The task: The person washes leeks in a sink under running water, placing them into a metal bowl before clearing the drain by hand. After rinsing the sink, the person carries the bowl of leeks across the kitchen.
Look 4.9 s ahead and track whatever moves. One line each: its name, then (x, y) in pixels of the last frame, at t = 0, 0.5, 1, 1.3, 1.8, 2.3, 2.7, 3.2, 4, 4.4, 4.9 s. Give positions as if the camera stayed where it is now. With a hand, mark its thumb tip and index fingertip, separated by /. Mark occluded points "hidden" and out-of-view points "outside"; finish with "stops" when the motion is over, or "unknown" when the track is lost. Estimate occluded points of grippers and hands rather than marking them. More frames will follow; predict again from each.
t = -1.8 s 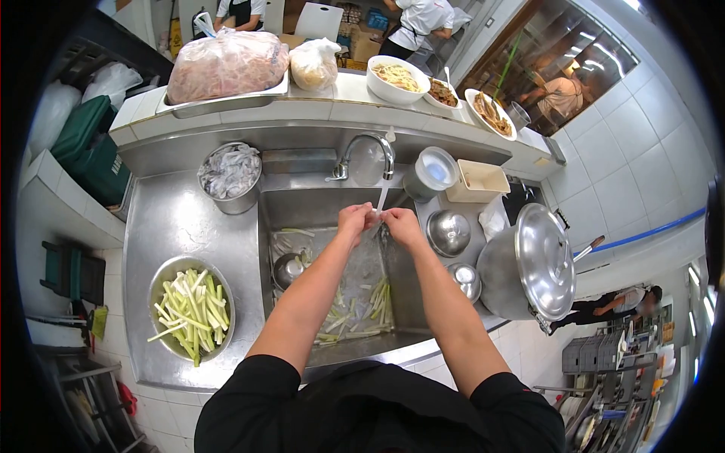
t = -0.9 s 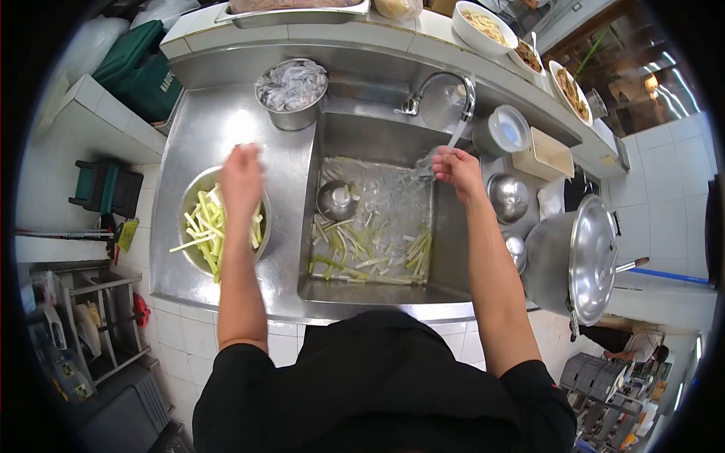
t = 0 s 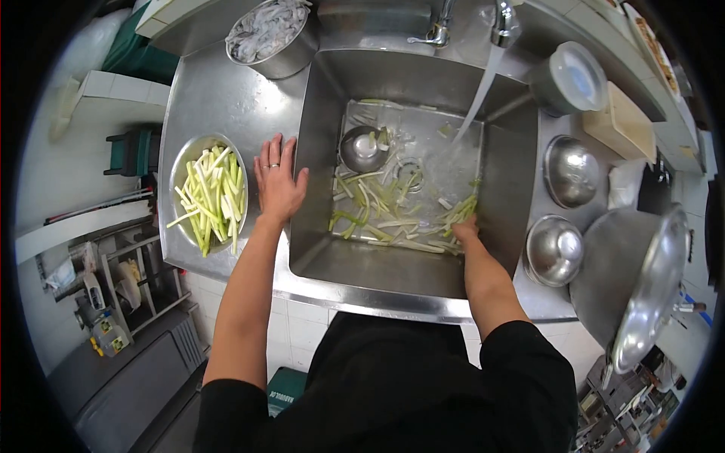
bunch of leek stalks: hidden hidden hidden (360, 185) (337, 200) (461, 106) (459, 114) (472, 111) (468, 122) (468, 97) (497, 120)
left hand: (300, 170)/(292, 139) (298, 167)/(293, 137) (296, 168)/(290, 138) (295, 168)/(289, 139) (296, 168)/(289, 139) (297, 174)/(287, 143) (465, 148)/(455, 133) (485, 129)/(479, 133) (420, 86)/(407, 89) (456, 91)/(462, 107) (484, 106)/(498, 126)
right hand: (452, 221)/(471, 212) (367, 234)/(378, 213) (358, 189)/(367, 180) (352, 189)/(354, 191) (335, 201)/(337, 202) (449, 107)/(447, 109) (452, 100)/(447, 106) (480, 111)/(471, 117) (482, 135)/(472, 137) (482, 115)/(475, 117) (497, 116)/(481, 134)

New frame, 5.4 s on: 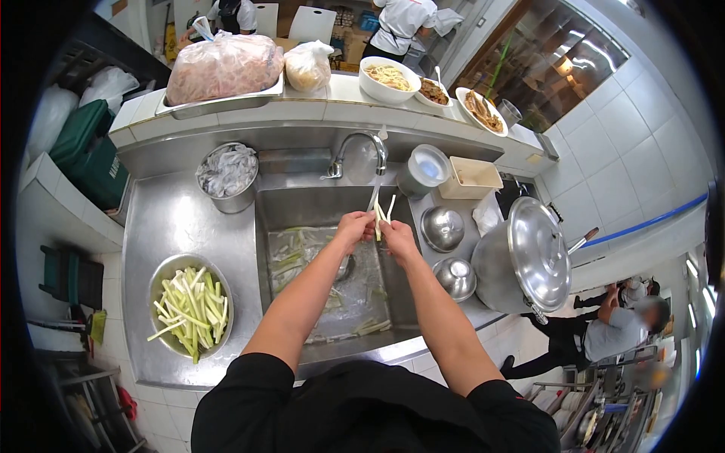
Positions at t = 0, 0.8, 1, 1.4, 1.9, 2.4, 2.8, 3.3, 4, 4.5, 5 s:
bunch of leek stalks: (381, 217) (377, 217) (377, 225) (382, 223) (383, 221) (398, 228) (397, 235) (398, 258) (415, 257) (390, 222) (387, 225)
left hand: (375, 215)/(375, 219) (363, 221)/(361, 221) (334, 225)/(329, 225) (368, 219)/(366, 212) (376, 222)/(376, 223) (368, 226)/(371, 221) (381, 232)/(380, 229) (382, 250)/(382, 253) (393, 206)/(381, 209) (384, 205)/(386, 204) (355, 206)/(353, 207)
right hand: (380, 221)/(381, 233) (383, 228)/(385, 237) (384, 234)/(386, 242) (379, 229)/(384, 242) (394, 241)/(397, 240) (402, 245)/(403, 245) (402, 248)/(403, 259) (409, 293)/(411, 287) (412, 272)/(409, 280) (394, 228)/(394, 237) (389, 232)/(390, 239)

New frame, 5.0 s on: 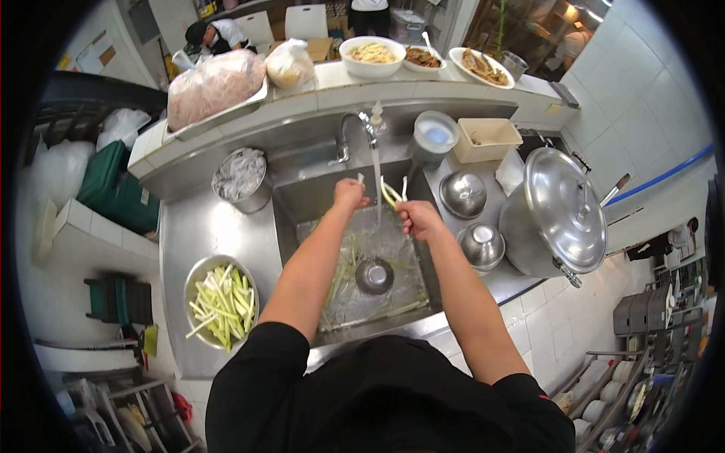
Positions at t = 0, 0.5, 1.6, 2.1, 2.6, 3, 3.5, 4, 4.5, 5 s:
small steel bowl: (374, 275) (374, 275) (374, 275) (374, 275) (374, 275) (374, 275) (385, 275) (394, 201) (464, 188) (464, 190)
bunch of leek stalks: (393, 197) (364, 202) hidden hidden hidden hidden hidden hidden hidden hidden
left hand: (364, 185)/(363, 186) (367, 189)/(370, 192) (313, 310)/(308, 284) (373, 195)/(370, 179) (390, 184)/(390, 178) (362, 266)/(358, 267) (379, 262)/(379, 266) (388, 197)/(387, 198) (439, 179)/(442, 181) (371, 179)/(374, 177)
right hand: (396, 204)/(398, 211) (368, 210)/(368, 217) (364, 199)/(364, 194) (394, 293)/(394, 287) (440, 309)/(444, 305) (443, 307)/(445, 302) (444, 309)/(446, 303) stops

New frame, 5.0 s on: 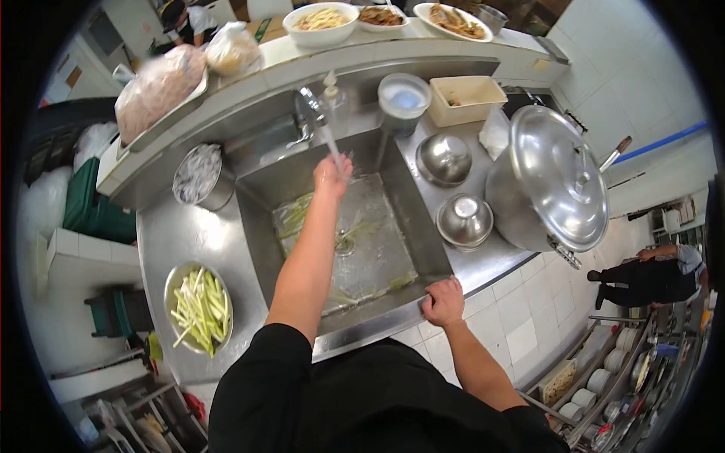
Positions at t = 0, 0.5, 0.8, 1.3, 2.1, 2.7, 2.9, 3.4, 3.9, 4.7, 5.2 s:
large handful of leek trimmings: hidden hidden hidden (300, 222) (299, 285) (333, 271) (342, 278) (341, 303) (350, 255) (496, 62) (455, 96)
left hand: (335, 156)/(339, 153) (259, 234)/(242, 221) (254, 255)/(233, 235) stops
right hand: (429, 299)/(430, 291) (348, 206)/(347, 205) (292, 147)/(290, 154) (305, 216)/(306, 190) (288, 285)/(289, 279) (330, 286)/(326, 261) (343, 296)/(335, 271) (346, 305)/(348, 299) (349, 260)/(351, 258) (491, 56)/(494, 58) (452, 77)/(459, 80)

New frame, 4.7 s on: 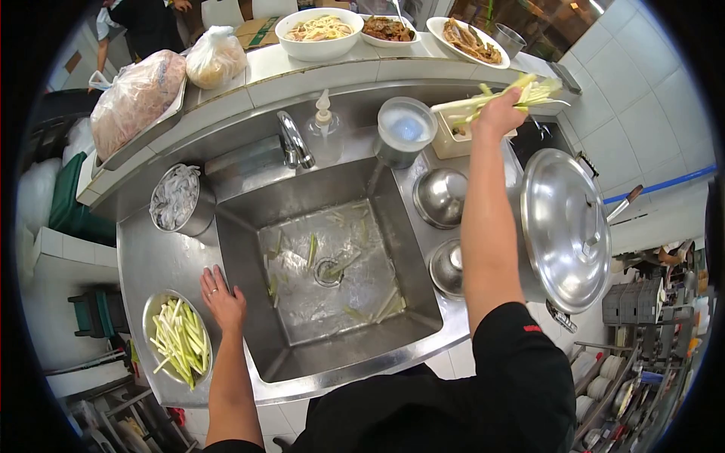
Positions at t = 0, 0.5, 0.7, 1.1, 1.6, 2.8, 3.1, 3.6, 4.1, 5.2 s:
large handful of leek trimmings: (517, 99) (466, 129) stops
small handful of leek trimmings: hidden hidden hidden (378, 275) (300, 286) (278, 281) (312, 258) (507, 99) hidden hidden
right hand: (513, 91)/(514, 92) (464, 110)/(471, 113) (366, 233)/(374, 225) (357, 272)/(383, 276) (299, 291)/(303, 281) (271, 282)/(273, 286) (307, 261)/(306, 264) (496, 93)/(501, 96) (348, 212)/(351, 198) (314, 277)/(311, 271)

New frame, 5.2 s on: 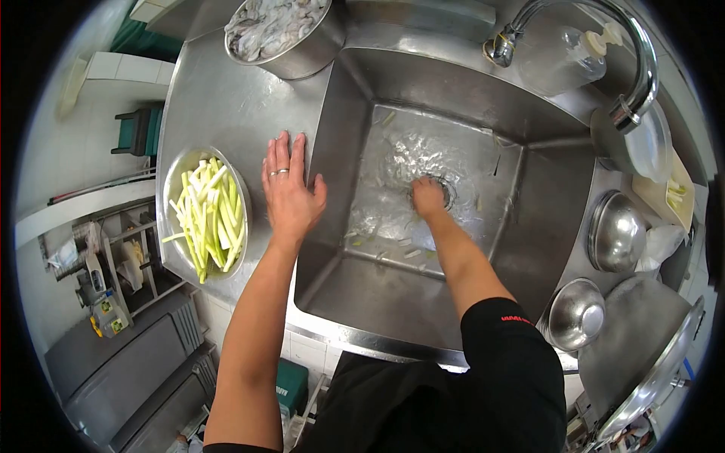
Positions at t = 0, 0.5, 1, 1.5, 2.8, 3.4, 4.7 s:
right hand: (417, 194)/(417, 185) (428, 200)/(431, 190) (428, 199)/(428, 194) (410, 223)/(418, 206) (558, 187)/(559, 180) (429, 162)/(446, 158) (354, 258)/(356, 251)

